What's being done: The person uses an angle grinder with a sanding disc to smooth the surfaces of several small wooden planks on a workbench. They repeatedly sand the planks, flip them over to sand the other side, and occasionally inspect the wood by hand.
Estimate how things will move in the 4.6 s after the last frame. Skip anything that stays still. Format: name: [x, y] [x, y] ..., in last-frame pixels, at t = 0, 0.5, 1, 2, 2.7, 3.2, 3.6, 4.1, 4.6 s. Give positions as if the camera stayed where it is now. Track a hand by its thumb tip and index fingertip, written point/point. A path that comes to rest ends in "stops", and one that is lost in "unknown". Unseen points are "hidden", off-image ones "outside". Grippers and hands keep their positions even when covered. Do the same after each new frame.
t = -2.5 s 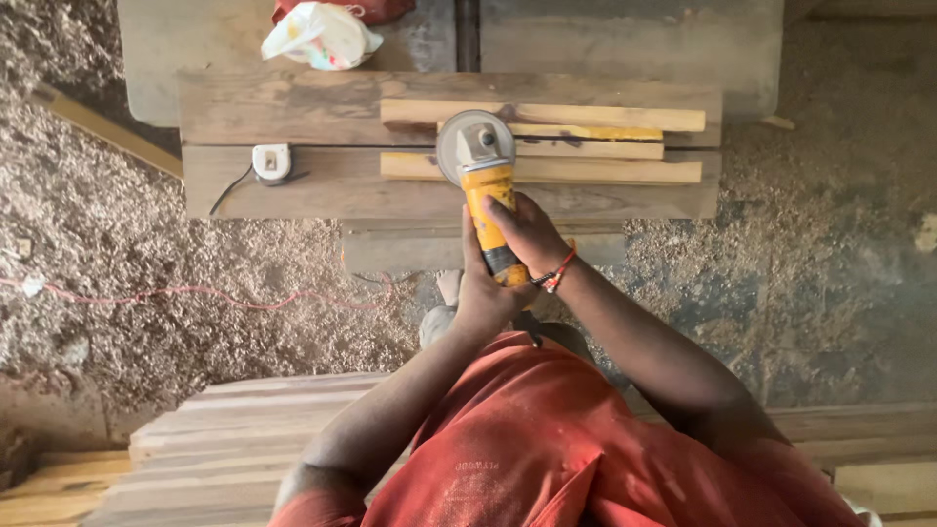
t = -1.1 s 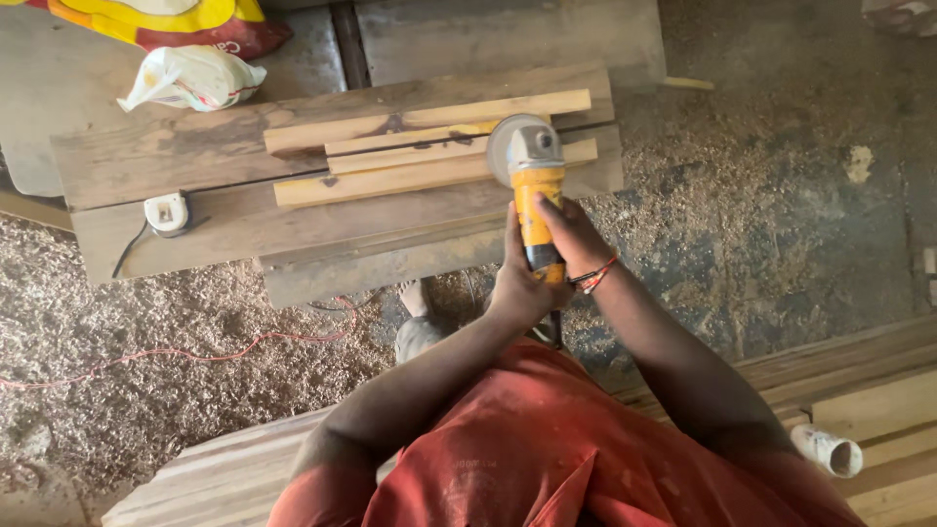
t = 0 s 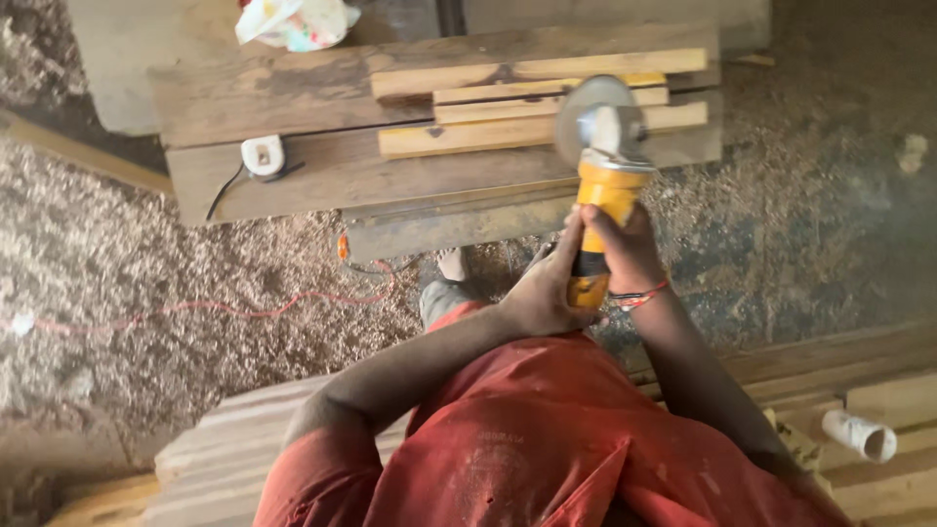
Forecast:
yellow angle grinder with sanding disc: [606, 187] [418, 211] [559, 175] [709, 213] [464, 239] [454, 223] [516, 214] [647, 193] [802, 199]
left hand: [596, 312]/[569, 207] [489, 299]/[400, 237] [554, 293]/[523, 205] [651, 312]/[640, 239] [552, 318]/[443, 272] [525, 301]/[435, 246] [585, 298]/[499, 239] [695, 286]/[619, 215] [768, 288]/[787, 196]
right hand: [589, 211]/[585, 199] [413, 223]/[405, 219] [536, 199]/[541, 181] [694, 232]/[687, 213] [458, 256]/[450, 244] [448, 232]/[441, 226] [514, 225]/[501, 218] [645, 200]/[627, 196] [784, 195]/[768, 196]

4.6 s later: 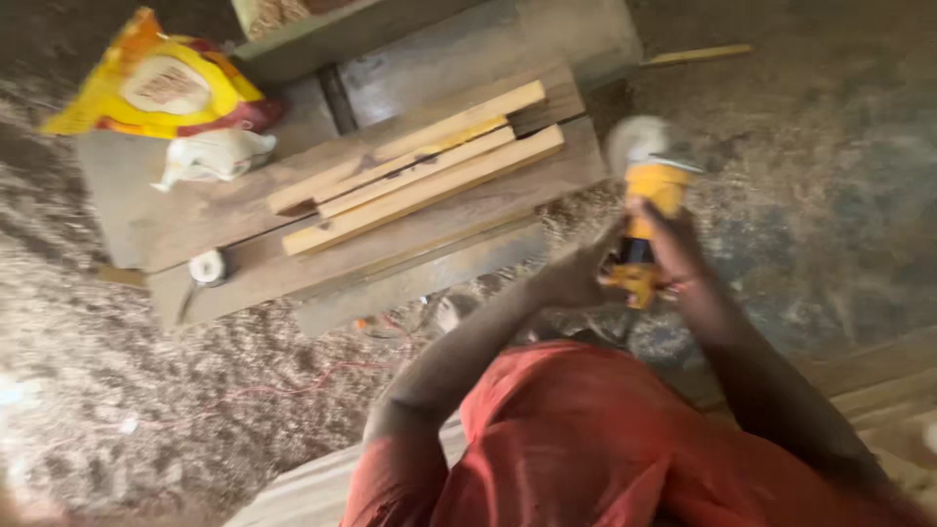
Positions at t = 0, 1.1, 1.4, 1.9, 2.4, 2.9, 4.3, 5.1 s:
yellow angle grinder with sanding disc: [650, 205] [718, 258] [694, 254] [639, 246] [605, 266] [562, 286] [517, 267] [584, 255]
bundle of small wooden planks: [417, 167] [434, 188] [425, 179] [420, 196] [423, 193] stops
left hand: [631, 302]/[624, 207] [440, 234]/[393, 162] [430, 210]/[391, 161] [426, 229]/[423, 168] [437, 206]/[417, 160] [501, 340]/[479, 322] [587, 345]/[498, 288] [640, 347]/[549, 273]
right hand: [638, 204]/[634, 206] [711, 254]/[703, 251] [688, 247]/[681, 243] [625, 247]/[629, 235] [590, 273]/[595, 260] [548, 306]/[551, 288] [508, 283]/[501, 271] [577, 264]/[565, 253]

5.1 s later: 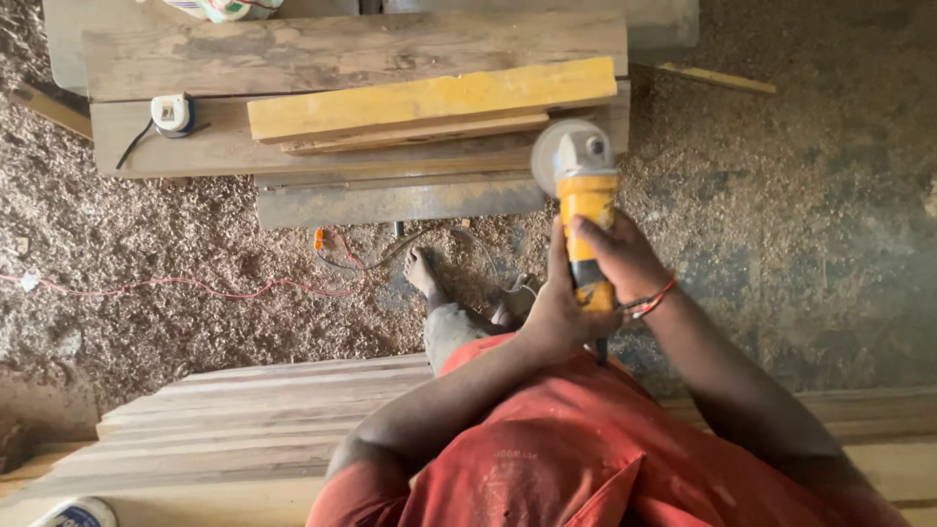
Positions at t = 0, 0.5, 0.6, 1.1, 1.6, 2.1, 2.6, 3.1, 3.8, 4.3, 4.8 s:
yellow angle grinder with sanding disc: [587, 214] [467, 214] [473, 213] [621, 213] [731, 250] [643, 259] [620, 232] [668, 246] [660, 250] [658, 247] [650, 236]
bundle of small wooden planks: [432, 104] [432, 104] [432, 104] [432, 104] [432, 104] [436, 116] [444, 92] [464, 112] [473, 44] [465, 29] [466, 30]
left hand: [618, 319]/[545, 224] [537, 306]/[450, 237] [540, 304]/[455, 233] [623, 323]/[579, 222] [606, 329]/[655, 259] [390, 144]/[380, 88] [381, 171]/[341, 145] [435, 188]/[463, 197] [427, 60]/[465, 69] [422, 40]/[470, 53] [414, 37]/[460, 50]
right hand: [579, 220]/[567, 209] [458, 233]/[457, 221] [466, 228]/[461, 218] [606, 224]/[604, 206] [702, 250]/[700, 237] [631, 255]/[636, 247] [611, 234]/[609, 227] [657, 242]/[654, 232] [650, 245]/[647, 231] [648, 240]/[646, 226] [642, 233]/[641, 219]

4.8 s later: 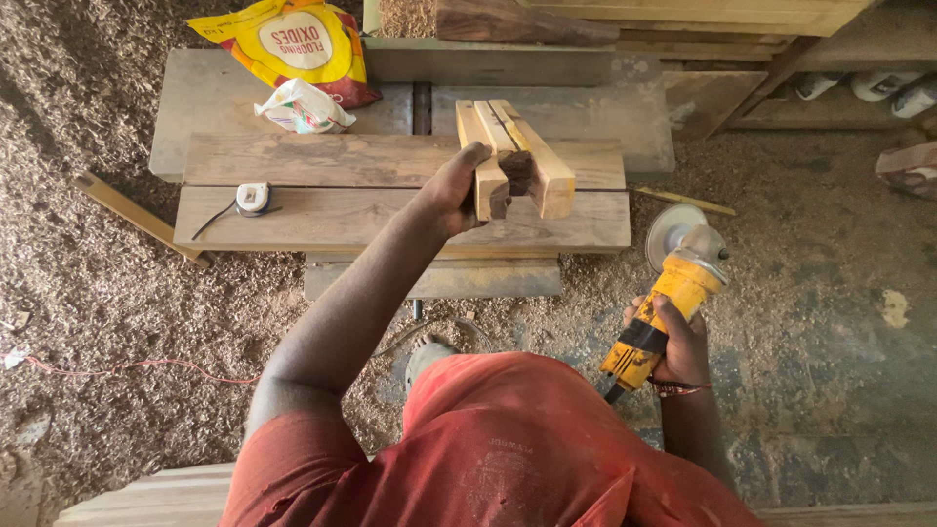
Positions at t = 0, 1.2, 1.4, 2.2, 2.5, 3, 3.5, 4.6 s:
yellow angle grinder with sanding disc: [672, 300] [655, 280] [649, 257] [565, 158] [573, 165] [587, 181] stops
bundle of small wooden planks: [508, 149] [486, 177] [486, 185] [486, 185] [486, 185] [486, 185] [486, 185] [478, 170]
black metal try square: hidden hidden hidden hidden hidden outside outside [419, 165]
left hand: [484, 149]/[513, 160] [468, 270]/[441, 251] [518, 284]/[504, 246] [571, 201]/[552, 181] [580, 212]/[556, 192] [408, 362]/[397, 344] outside [362, 191]/[369, 192]
right hand: [661, 302]/[658, 293] [630, 282]/[629, 278] [630, 263]/[615, 247] [628, 326]/[625, 326] [638, 361]/[636, 363] [536, 285]/[536, 294] [401, 395]/[401, 392] [498, 253]/[451, 250]

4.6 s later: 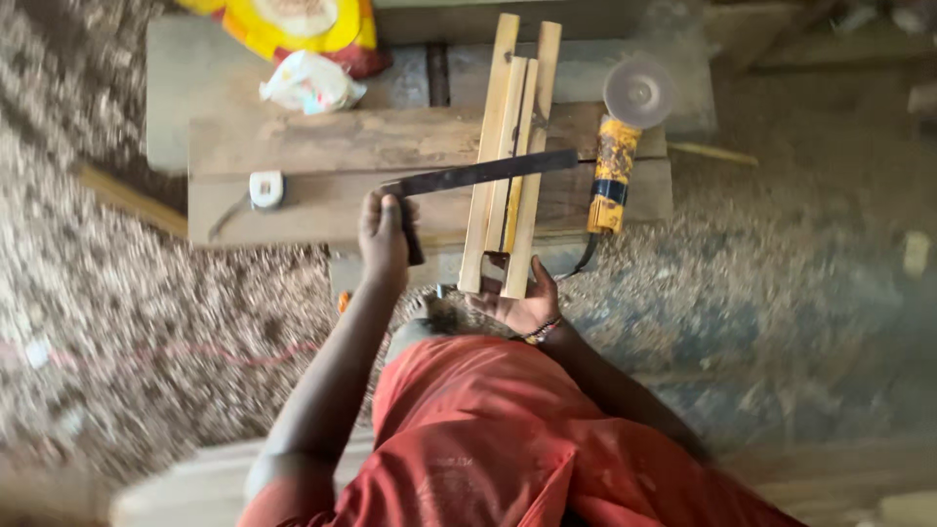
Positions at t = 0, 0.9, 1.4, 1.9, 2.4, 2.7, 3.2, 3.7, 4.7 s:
bundle of small wooden planks: [509, 158] [505, 173] [509, 151] [517, 131] [528, 118] [536, 113] [520, 139] [528, 167] [518, 166]
black metal try square: [461, 177] [523, 126] [521, 99] [528, 81] [536, 64] [543, 58] [480, 73] [385, 114] [405, 89]
left hand: [390, 197]/[397, 197] [451, 135]/[461, 135] [452, 105]/[462, 108] [465, 82]/[473, 81] [474, 63]/[479, 67] [483, 61]/[488, 62] [413, 108]/[418, 112] [348, 138]/[351, 152] [416, 152]/[400, 112]
right hand: [540, 254]/[488, 253] [552, 258]/[512, 247] [567, 205]/[515, 194] [578, 161]/[526, 150] [587, 126]/[531, 119] [595, 127]/[541, 119] [545, 205]/[510, 204] [537, 285]/[517, 290] [483, 198]/[520, 147]

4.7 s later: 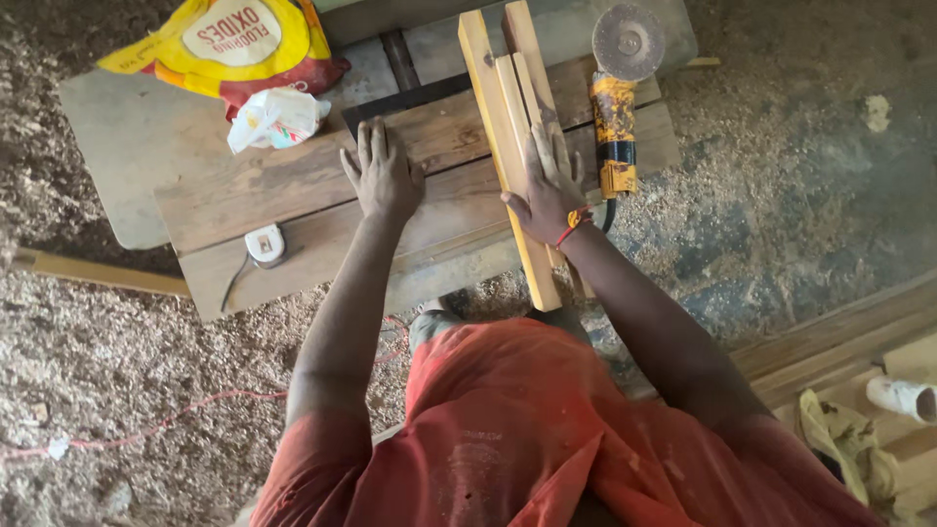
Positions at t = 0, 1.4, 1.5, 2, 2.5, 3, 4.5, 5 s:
bundle of small wooden planks: [524, 149] [480, 206] [429, 222] [153, 412] [123, 371] [83, 278] hidden hidden
black metal try square: [395, 102] [358, 151] [358, 151] [358, 151] hidden hidden hidden hidden
left hand: [417, 164]/[390, 125] [470, 368]/[466, 345] [442, 393]/[430, 363] [268, 478]/[287, 446] [128, 404]/[171, 384] [138, 459]/[149, 461] outside outside
right hand: [505, 198]/[532, 135] [513, 275]/[498, 268] [484, 301]/[480, 282] [248, 452]/[243, 425] [139, 367]/[157, 368] [69, 268]/[76, 283] outside outside

